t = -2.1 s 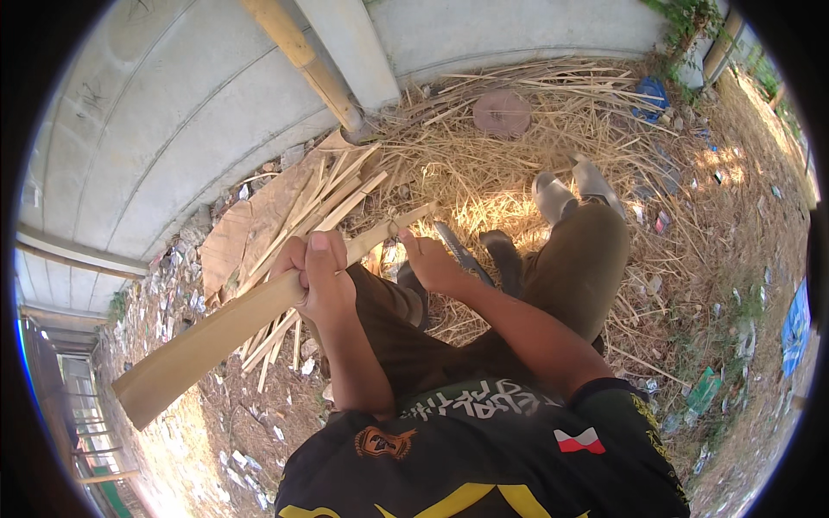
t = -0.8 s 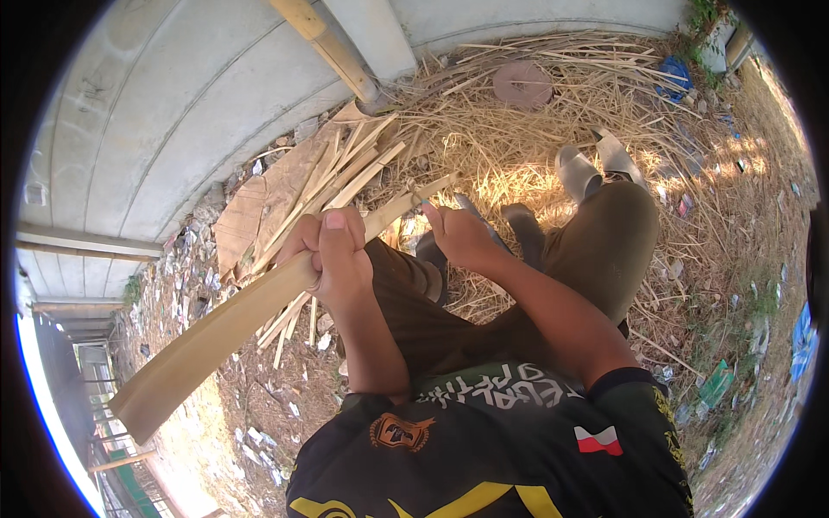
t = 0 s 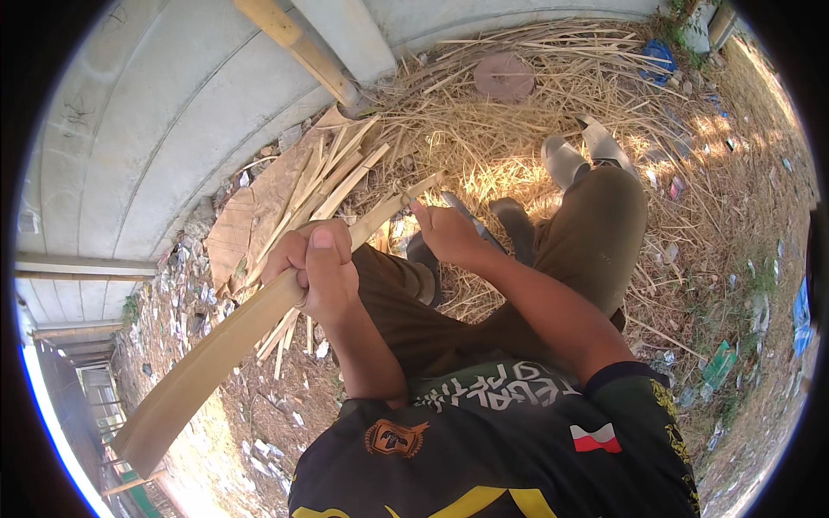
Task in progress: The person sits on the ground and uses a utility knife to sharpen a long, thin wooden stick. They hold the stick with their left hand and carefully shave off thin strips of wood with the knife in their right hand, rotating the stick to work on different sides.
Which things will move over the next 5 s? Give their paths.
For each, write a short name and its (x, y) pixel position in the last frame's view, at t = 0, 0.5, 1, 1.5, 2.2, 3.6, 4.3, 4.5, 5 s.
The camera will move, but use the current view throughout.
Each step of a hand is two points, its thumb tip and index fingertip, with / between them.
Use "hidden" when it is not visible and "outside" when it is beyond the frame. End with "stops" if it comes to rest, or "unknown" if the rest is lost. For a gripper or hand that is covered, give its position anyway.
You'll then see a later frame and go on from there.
long thin wooden stick: (285, 291) (278, 300) (353, 239) (331, 283) (225, 263) (315, 250) (318, 245) (309, 244) (188, 282)
blue utility knife: (411, 201) (416, 199) (404, 202) (424, 198) hidden (380, 236) (381, 238) (392, 223) (418, 244)
left hand: (315, 228)/(304, 277) (315, 230)/(301, 278) (303, 235)/(294, 282) (253, 306)/(263, 349) outside/(177, 515) (171, 356)/(231, 307) (179, 361)/(243, 308) (182, 357)/(239, 303) (184, 296)/(241, 244)
right hand: (414, 205)/(428, 232) (418, 201)/(431, 233) (408, 203)/(423, 238) (420, 197)/(436, 227) (469, 185)/(475, 204) (385, 237)/(382, 261) (387, 235)/(390, 267) (393, 223)/(401, 257) (401, 206)/(412, 241)

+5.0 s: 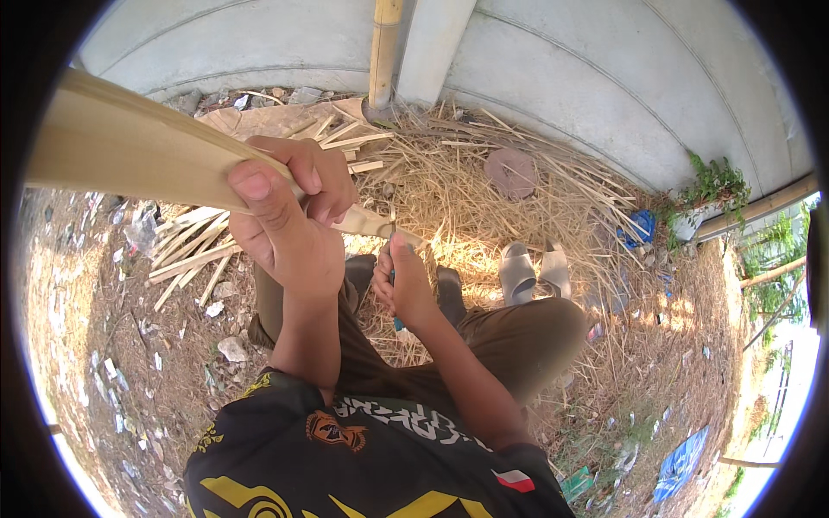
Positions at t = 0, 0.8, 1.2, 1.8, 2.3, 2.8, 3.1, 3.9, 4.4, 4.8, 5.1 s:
long thin wooden stick: (220, 175) (225, 177) (268, 221) (285, 241) (267, 239) (260, 258) (247, 239) (229, 233) (233, 237) (210, 211) (210, 189)
blue utility knife: (392, 275) (392, 248) (395, 253) (403, 252) (390, 248) (388, 254) (381, 246) (377, 246) (371, 248) (357, 235) (366, 230)
left hand: (213, 189)/(301, 181) (227, 210)/(302, 213) (233, 263)/(329, 257) (245, 289)/(331, 274) (208, 275)/(305, 268) (195, 289)/(299, 278) (177, 273)/(279, 267) (167, 270)/(261, 260) (169, 274)/(265, 261) (150, 228)/(245, 235) (158, 197)/(239, 212)
right hand: (400, 234)/(387, 268) (399, 232)/(390, 268) (408, 239)/(392, 280) (411, 255)/(392, 302) (396, 252)/(390, 293) (398, 253)/(394, 301) (390, 253)/(388, 296) (381, 255)/(376, 292) (375, 252)/(357, 284) (365, 242)/(351, 274) (371, 234)/(358, 267)

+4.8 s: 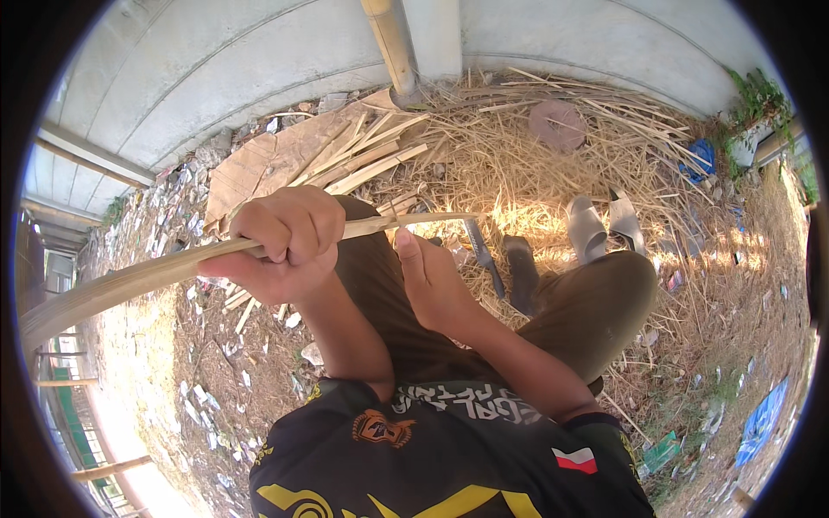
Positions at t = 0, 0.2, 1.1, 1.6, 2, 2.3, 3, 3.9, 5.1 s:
long thin wooden stick: (233, 247) (231, 228) (378, 232) (374, 235) (346, 230) (373, 234) (338, 225) (328, 223) (392, 244)
blue utility knife: (398, 227) (410, 218) (427, 219) (409, 230) (423, 220) (420, 220) (410, 214) (440, 216) (474, 222)
left hand: (185, 276)/(271, 258) (187, 248)/(264, 238) (198, 292)/(285, 265) (190, 309)/(280, 277) (174, 285)/(258, 260) (184, 298)/(279, 268) (175, 261)/(252, 245) (168, 254)/(238, 245) (207, 326)/(299, 290)
right hand: (405, 233)/(402, 266) (414, 222)/(412, 256) (433, 223)/(430, 261) (419, 234)/(412, 269) (423, 225)/(419, 262) (432, 225)/(423, 264) (418, 221)/(413, 253) (445, 221)/(439, 248) (477, 221)/(470, 237)

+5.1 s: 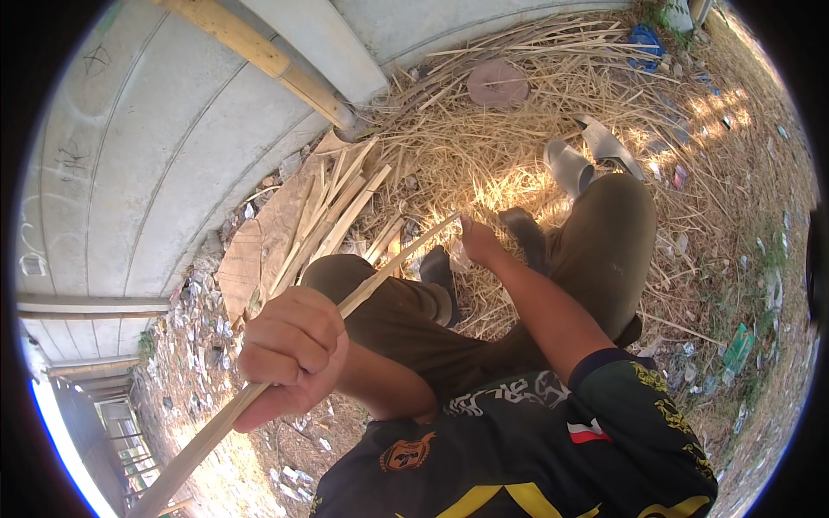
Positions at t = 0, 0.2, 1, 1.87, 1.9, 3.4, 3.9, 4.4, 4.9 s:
long thin wooden stick: (350, 303) (346, 302) (311, 324) (559, 274) (557, 274) (594, 262) (585, 265) (583, 269) (575, 267)
blue utility knife: (461, 218) (461, 217) (465, 247) (659, 200) (653, 207) (616, 259) (612, 260) (609, 262) (605, 264)
left hand: (232, 432)/(290, 375) (230, 430)/(288, 376) (208, 409)/(252, 369) (498, 306)/(521, 270) (502, 306)/(525, 272) (567, 287)/(543, 286) (559, 295)/(534, 290) (550, 302)/(522, 304) (541, 302)/(513, 308)
right hand: (463, 216)/(466, 232) (462, 216)/(464, 233) (470, 191)/(463, 212) (662, 193)/(656, 209) (659, 201)/(653, 214) (613, 271)/(623, 269) (609, 270)/(617, 266) (604, 273)/(614, 263) (601, 275)/(612, 269)

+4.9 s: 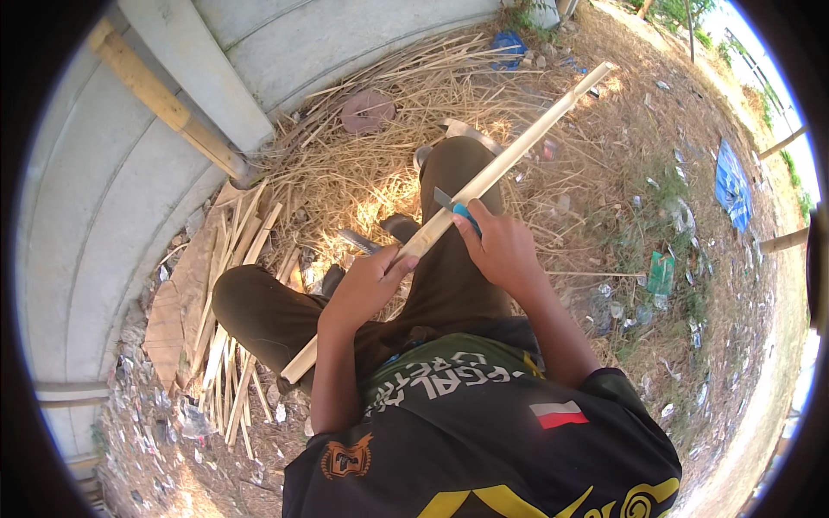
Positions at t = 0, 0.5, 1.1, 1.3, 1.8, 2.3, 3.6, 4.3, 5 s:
long thin wooden stick: (438, 224) (420, 247) (390, 295) (401, 279) (443, 233) (441, 234) (410, 271) (396, 290) (399, 276)
blue utility knife: (462, 212) (462, 212) (475, 202) (476, 206) (479, 212) (485, 217) (466, 222) (454, 231) (470, 223)
left hand: (414, 260)/(395, 277) (391, 288)/(376, 306) (350, 347)/(341, 362) (364, 327)/(354, 339) (418, 264)/(400, 275) (420, 263)/(407, 271) (378, 310)/(371, 328) (358, 334)/(351, 352) (359, 311)/(349, 323)
right hand: (459, 220)/(472, 216) (459, 221)/(471, 214) (471, 208)/(482, 215) (472, 212)/(484, 217) (474, 220)/(493, 225) (487, 231)/(497, 216) (470, 235)/(472, 221) (463, 240)/(464, 225) (475, 234)/(477, 221)

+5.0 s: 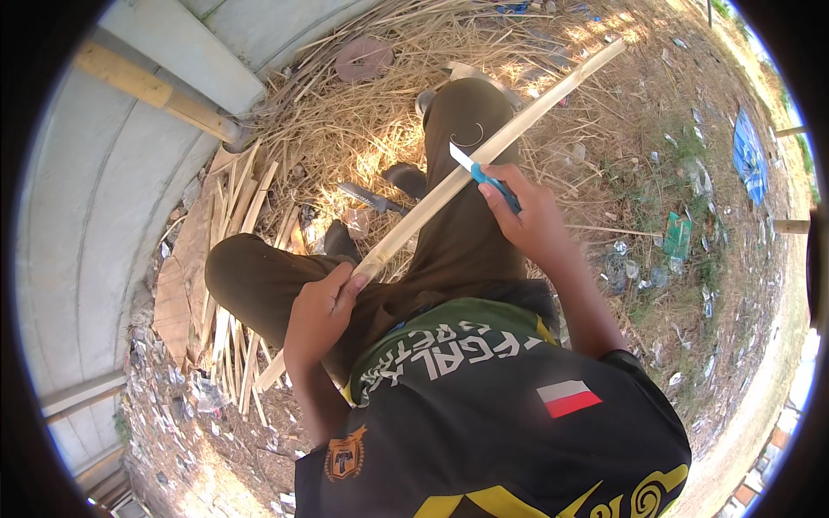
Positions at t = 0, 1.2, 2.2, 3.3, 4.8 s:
long thin wooden stick: (402, 234) (423, 201) (388, 243) (349, 263) (470, 158)
blue utility knife: (481, 175) (478, 171) (467, 181) (511, 148) (487, 169)
left hand: (359, 276)/(350, 289) (398, 234)/(389, 231) (331, 313)/(324, 315) (267, 363)/(264, 362) (454, 180)/(434, 190)
right hand: (487, 188)/(488, 172) (471, 187)/(498, 200) (462, 197)/(493, 208) (506, 161)/(521, 182) (483, 180)/(508, 192)

